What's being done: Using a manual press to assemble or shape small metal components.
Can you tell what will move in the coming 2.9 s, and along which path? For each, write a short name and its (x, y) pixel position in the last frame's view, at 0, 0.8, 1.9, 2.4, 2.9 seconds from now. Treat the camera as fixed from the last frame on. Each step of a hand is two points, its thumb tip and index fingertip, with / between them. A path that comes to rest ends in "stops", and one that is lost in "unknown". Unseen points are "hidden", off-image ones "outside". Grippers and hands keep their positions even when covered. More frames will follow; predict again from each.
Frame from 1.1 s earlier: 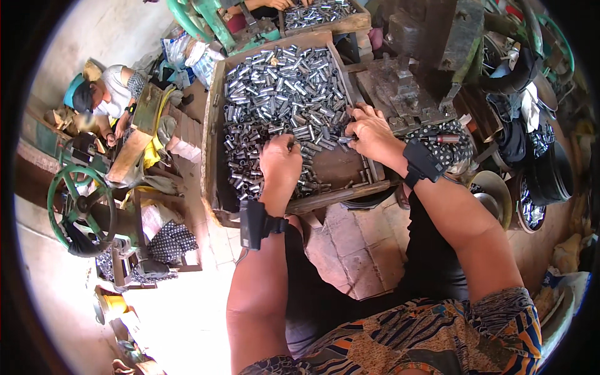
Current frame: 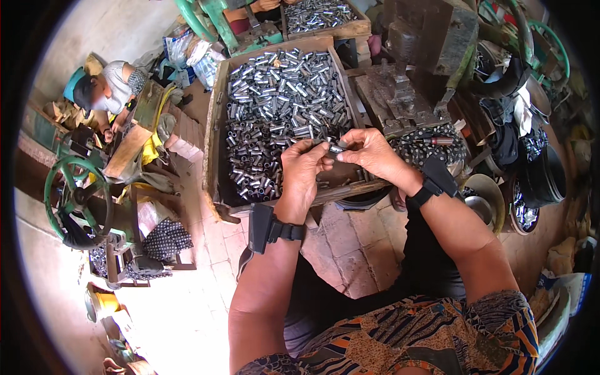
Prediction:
small dark metal tube: (319, 143) (334, 148) (330, 154) stops
left hand: (326, 143)/(323, 142) (340, 153)/(340, 149) (325, 151)/(324, 149) (331, 151)/(331, 151) (333, 150)/(334, 148)
right hand: (340, 158)/(339, 146) (344, 160)/(343, 151) (348, 152)/(343, 152) (349, 146)/(343, 149) (345, 165)/(342, 157)

